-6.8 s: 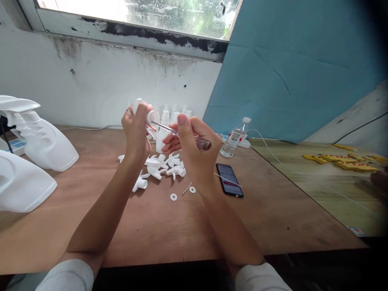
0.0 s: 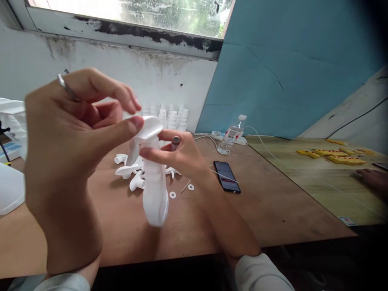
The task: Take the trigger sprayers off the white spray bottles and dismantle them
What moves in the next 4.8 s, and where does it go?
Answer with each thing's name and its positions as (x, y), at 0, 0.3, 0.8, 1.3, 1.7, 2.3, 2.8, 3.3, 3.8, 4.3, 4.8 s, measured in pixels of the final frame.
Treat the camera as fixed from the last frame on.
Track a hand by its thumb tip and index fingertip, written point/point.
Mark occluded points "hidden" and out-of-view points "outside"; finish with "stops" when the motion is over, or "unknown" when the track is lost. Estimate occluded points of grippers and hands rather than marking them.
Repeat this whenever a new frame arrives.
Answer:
clear-handled screwdriver: (175, 142) (211, 122) (207, 123) (203, 124) (216, 121) (298, 118) (276, 120) (251, 122) (191, 126) (211, 136) (232, 122)
white trigger sprayer head: (147, 129) (197, 89) (195, 105) (194, 110) (206, 101) (368, 68) (326, 67) (285, 67) (167, 108) (136, 90) (132, 106)
white plastic spray bottle: (155, 192) hidden (145, 164) (144, 165) (154, 166) (138, 117) (149, 133) stops
thin white dip tube: hidden hidden hidden hidden hidden (243, 105) (228, 132) (231, 129) (215, 148) (203, 161) (204, 166)
right hand: (138, 153)/(145, 148) (179, 109)/(181, 119) (178, 120)/(177, 116) (175, 123)/(180, 123) (189, 113)/(185, 119) (348, 77)/(353, 55) (307, 82)/(280, 86) (266, 85)/(253, 98) (176, 115)/(170, 127) (196, 115)/(190, 123) (228, 99)/(217, 102)

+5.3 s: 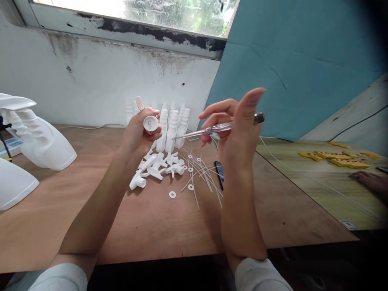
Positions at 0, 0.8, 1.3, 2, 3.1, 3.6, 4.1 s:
clear-handled screwdriver: (218, 129) (173, 153) (176, 147) (169, 155) (177, 153) (175, 152) (182, 148)
white trigger sprayer head: (147, 118) (143, 117) (140, 116) (136, 115) (139, 115) (136, 114) (141, 117)
left hand: (161, 114)/(148, 119) (156, 109)/(144, 121) (153, 107)/(143, 119) (149, 104)/(136, 119) (153, 106)/(139, 118) (150, 105)/(137, 117) (158, 111)/(143, 122)
right hand: (252, 81)/(204, 122) (162, 134)/(171, 157) (175, 135)/(166, 148) (166, 148)/(157, 157) (175, 139)/(169, 155) (171, 138)/(167, 154) (188, 134)/(172, 145)

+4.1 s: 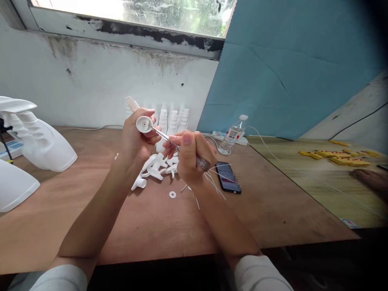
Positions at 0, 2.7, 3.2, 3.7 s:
clear-handled screwdriver: (181, 149) (228, 123) (222, 122) (226, 120)
white plastic spray bottle: (15, 186) (15, 186) (15, 186) outside
right hand: (185, 135)/(171, 145) (229, 108)/(221, 120) (222, 110)/(218, 119) (225, 107)/(219, 118)

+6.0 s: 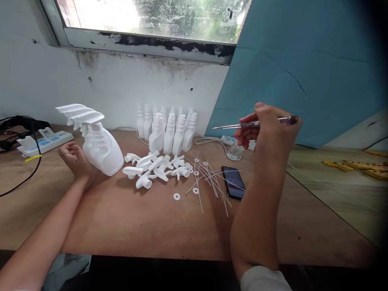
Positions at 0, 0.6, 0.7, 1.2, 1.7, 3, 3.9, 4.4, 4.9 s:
clear-handled screwdriver: (256, 124) (263, 124) (261, 127) (246, 116) (230, 117) (304, 118) (222, 124) (198, 130) (232, 142)
white plastic spray bottle: (103, 151) (106, 153) (103, 152) (176, 138) (172, 145) (138, 124) (140, 144) stops
white trigger sprayer head: (86, 119) (92, 123) (98, 124) (218, 88) (228, 91) (379, 78) (217, 96) (166, 105) (137, 107)
thin white dip tube: hidden hidden hidden hidden hidden (244, 124) (195, 158) (190, 165) (221, 173)
left hand: (80, 146)/(76, 143) (115, 152)/(96, 146) (117, 151)/(96, 144) (184, 140)/(176, 121) (185, 145)/(179, 128) (139, 126)/(134, 118) (150, 104)/(154, 103) (170, 122)/(159, 110) (144, 106)/(136, 112)
right hand: (256, 107)/(245, 121) (269, 98)/(249, 123) (266, 94)/(241, 124) (210, 108)/(226, 105) (207, 110)/(209, 114) outside/(345, 64) (215, 102)/(219, 131) (182, 118)/(176, 126) (219, 128)/(219, 132)

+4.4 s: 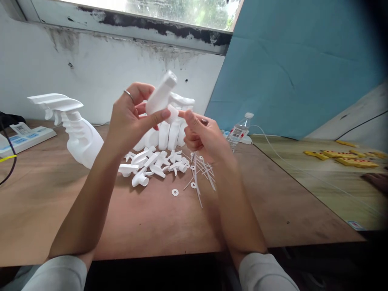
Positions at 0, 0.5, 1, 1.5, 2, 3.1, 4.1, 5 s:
clear-handled screwdriver: (203, 123) (231, 136) (196, 128) (176, 140) (160, 144) (175, 138) (206, 126) (221, 124)
white trigger sprayer head: (165, 95) (129, 97) (148, 119) (139, 116) (130, 114) (134, 115) (143, 131) (138, 153)
thin white dip tube: (195, 162) (220, 167) hidden hidden hidden hidden hidden hidden
small white ring gasket: hidden hidden (152, 125) (149, 124) (137, 120) (137, 121) hidden (202, 178)
left hand: (173, 114)/(159, 100) (141, 95)/(132, 103) (162, 118)/(149, 120) (155, 112)/(143, 121) (144, 108)/(132, 118) (154, 112)/(139, 117) (144, 139)/(143, 133) (137, 141)/(134, 136)
right hand: (187, 109)/(177, 119) (218, 121)/(217, 125) (197, 105)/(191, 130) (172, 137)/(174, 140) (157, 142)/(161, 153) (177, 134)/(189, 146) (207, 120)/(216, 126) (222, 120)/(229, 124)

